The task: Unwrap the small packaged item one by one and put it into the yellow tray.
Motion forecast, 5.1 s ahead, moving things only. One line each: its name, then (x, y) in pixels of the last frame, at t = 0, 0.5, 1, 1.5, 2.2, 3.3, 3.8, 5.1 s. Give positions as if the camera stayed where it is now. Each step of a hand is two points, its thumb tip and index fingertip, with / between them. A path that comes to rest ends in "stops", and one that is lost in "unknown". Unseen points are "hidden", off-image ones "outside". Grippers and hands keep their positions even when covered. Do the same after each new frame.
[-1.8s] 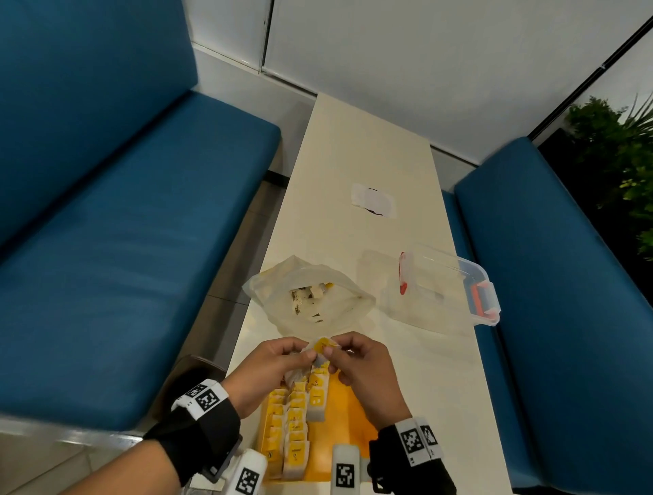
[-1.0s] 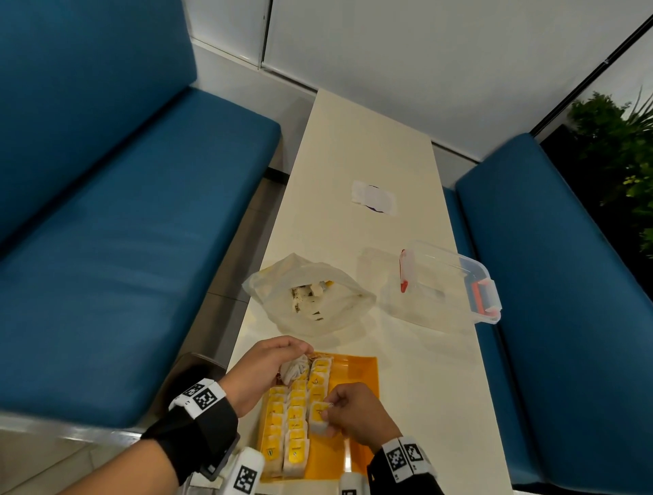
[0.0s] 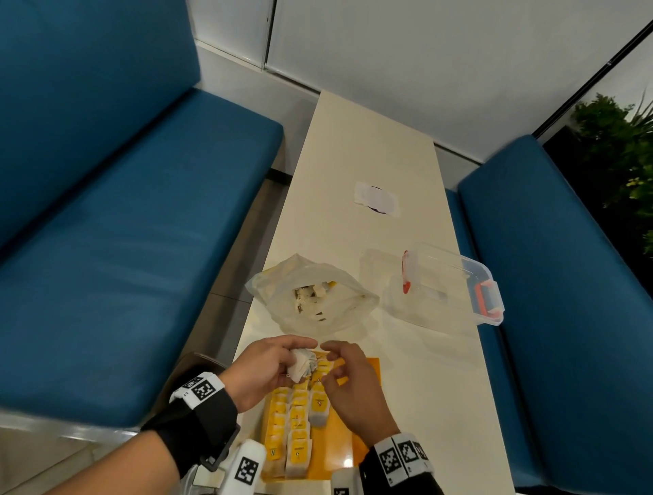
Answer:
small bunch of yellow-tagged tea bags: (303, 364) (313, 366) (318, 364) (311, 356) (302, 350) (304, 353) (311, 356) (302, 352)
yellow-tagged tea bag: hidden hidden hidden (327, 359) (339, 385) (318, 412) (319, 421) hidden
yellow-tagged tea bag: hidden hidden hidden hidden hidden hidden (326, 355) (322, 428)
left hand: (291, 362)/(317, 348) (310, 356)/(325, 350) (316, 368)/(324, 362) (310, 352)/(315, 353) (300, 348)/(307, 348) (305, 351)/(309, 352) (316, 357)/(318, 357) (305, 346)/(308, 352)
right hand: (327, 377)/(318, 348) (319, 365)/(320, 361) (329, 352)/(324, 355) (327, 363)/(330, 356) (344, 380)/(348, 380) (320, 411)/(328, 404) (325, 362)/(327, 355) (322, 432)/(329, 426)

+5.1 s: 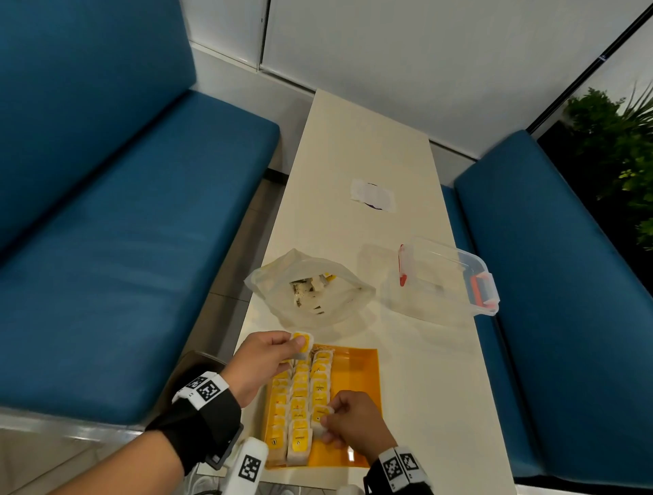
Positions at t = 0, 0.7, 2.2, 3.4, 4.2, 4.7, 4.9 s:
translucent plastic bag: (309, 291) (309, 291) (309, 291) (317, 290) (309, 284) (310, 276) (310, 277)
left hand: (303, 337)/(307, 343) (307, 342)/(312, 347) (275, 345)/(277, 323) (292, 290)/(283, 274) (305, 286)/(309, 283) (284, 291)/(289, 288) (286, 279)/(291, 281)
right hand: (322, 421)/(329, 416) (325, 394)/(332, 386) (336, 421)/(339, 418) (351, 293)/(368, 286) (341, 287)/(344, 294) stops

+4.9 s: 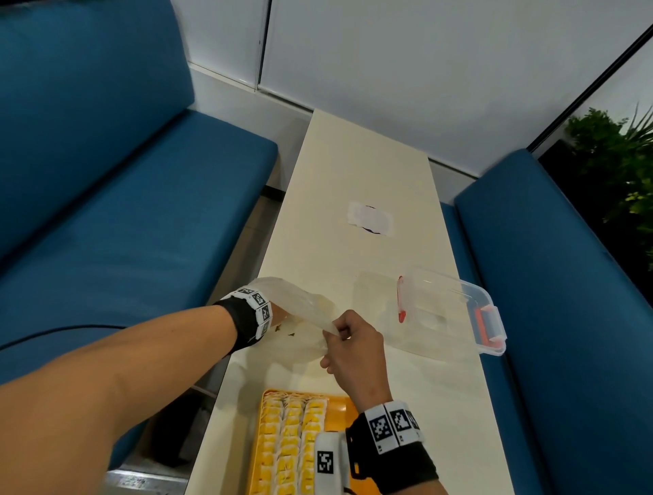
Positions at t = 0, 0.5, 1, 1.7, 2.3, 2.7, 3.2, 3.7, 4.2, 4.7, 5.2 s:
translucent plastic bag: (299, 322) (299, 325) (311, 322) (331, 329) (301, 350) stops
large handful of yellow-tagged tea bags: hidden hidden (312, 322) (324, 311) (327, 350) (315, 367) (305, 405) (299, 427) (295, 416) (286, 417) (282, 416)
yellow-tagged tea bag: hidden hidden hidden hidden hidden hidden hidden hidden (332, 411) (357, 426) (348, 441)
left hand: (277, 314)/(281, 316) (282, 321)/(294, 328) (304, 310)/(299, 315) (321, 299)/(334, 295) (339, 337)/(342, 327) (324, 355)/(325, 343) (310, 389)/(326, 378) (311, 374)/(334, 398) (303, 381)/(325, 396) (297, 381)/(313, 394) (292, 379)/(308, 391)
right hand: (332, 332)/(331, 338) (335, 334)/(334, 340) (351, 335)/(351, 341) (365, 340)/(370, 341) (312, 405)/(322, 362) (321, 413)/(330, 416) (322, 411)/(329, 414) (306, 420)/(307, 422) (330, 399)/(336, 407) (364, 413)/(357, 401) (357, 439)/(358, 441)

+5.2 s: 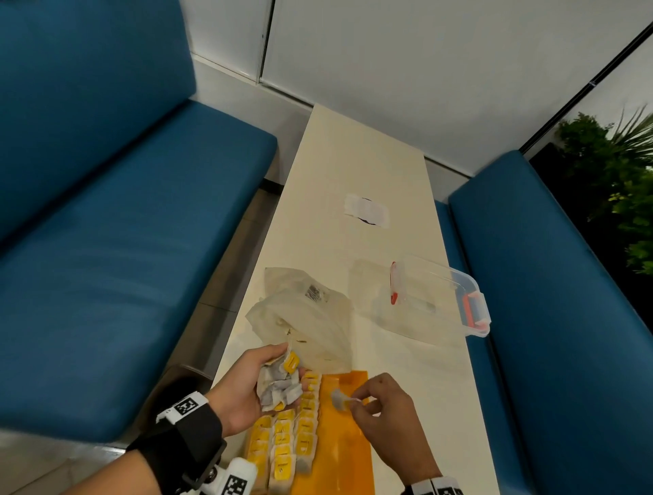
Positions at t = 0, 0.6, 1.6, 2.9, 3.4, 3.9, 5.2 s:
large handful of yellow-tagged tea bags: (280, 381) (272, 384) (273, 388) (278, 399) (274, 392) stops
yellow-tagged tea bag: (341, 400) (323, 440) (306, 464) (301, 459) (301, 459) hidden hidden
yellow-tagged tea bag: hidden hidden hidden hidden (306, 368) (318, 448) (306, 460)
left hand: (291, 346)/(304, 360) (283, 347)/(298, 362) (285, 351)/(293, 368) (297, 363)/(311, 375) (288, 356)/(302, 376) stops
right hand: (349, 403)/(350, 403) (329, 433)/(330, 434) (303, 477)/(309, 467) (298, 385)/(291, 373) (317, 367)/(319, 364) (327, 441)/(327, 438) (299, 482)/(306, 471)

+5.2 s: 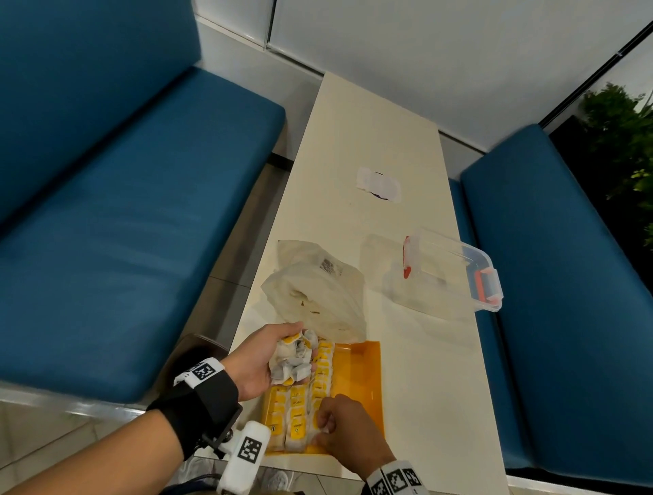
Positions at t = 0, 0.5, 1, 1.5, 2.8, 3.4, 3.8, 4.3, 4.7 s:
yellow tray: (323, 398) (323, 398) (323, 398) (323, 398) (323, 398) (310, 403) (311, 423) stops
large handful of yellow-tagged tea bags: (293, 358) (292, 362) (294, 368) (293, 363) (292, 364) (273, 373) (288, 380) (298, 384) (297, 378)
yellow-tagged tea bag: hidden hidden (305, 332) (344, 352) (324, 428) (307, 459) stops
left hand: (304, 325)/(316, 341) (292, 311)/(319, 339) (295, 313)/(320, 345) (292, 314)/(320, 342) (296, 314)/(320, 344) (281, 324)/(303, 353) (299, 329)/(319, 360) (329, 352)/(333, 367) (323, 368)/(334, 349)
right hand: (315, 441)/(321, 431) (323, 387)/(323, 379) (316, 326)/(312, 320) (359, 353)/(348, 344) (318, 442)/(329, 418) (363, 382)/(361, 379) (359, 378)/(362, 358) (332, 368)/(319, 346) (337, 358)/(339, 357)

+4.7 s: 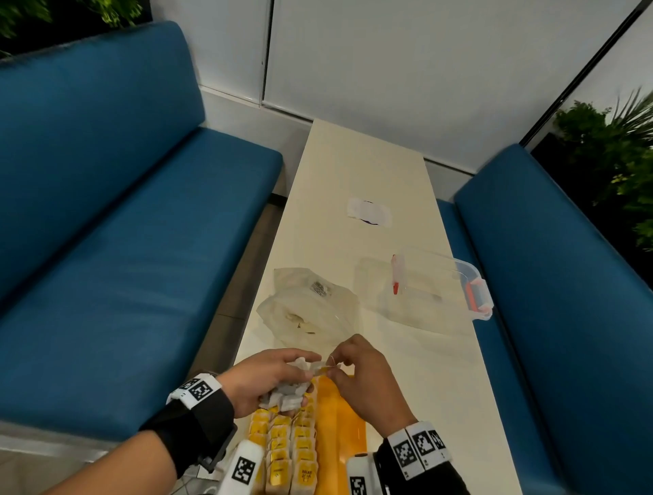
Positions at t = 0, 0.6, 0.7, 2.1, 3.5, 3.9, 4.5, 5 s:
yellow-tagged tea bag: (319, 368) (323, 366) (326, 366) (328, 383) (325, 386) (325, 386) hidden hidden
yellow-tagged tea bag: hidden hidden hidden hidden (336, 371) (336, 426) (326, 392) (325, 391)
left hand: (313, 379)/(324, 362) (312, 371)/(318, 362) (307, 370)/(311, 355) (300, 365)/(313, 378) (307, 370)/(316, 365) (306, 369)/(312, 366) (305, 361)/(312, 367) (293, 345)/(312, 371)
right hand: (326, 369)/(327, 368) (334, 356)/(329, 356) (340, 358)/(334, 359) (335, 377)/(336, 370) (343, 365)/(338, 366) (343, 411)/(331, 413) (338, 381)/(336, 385) (338, 377)/(336, 383)

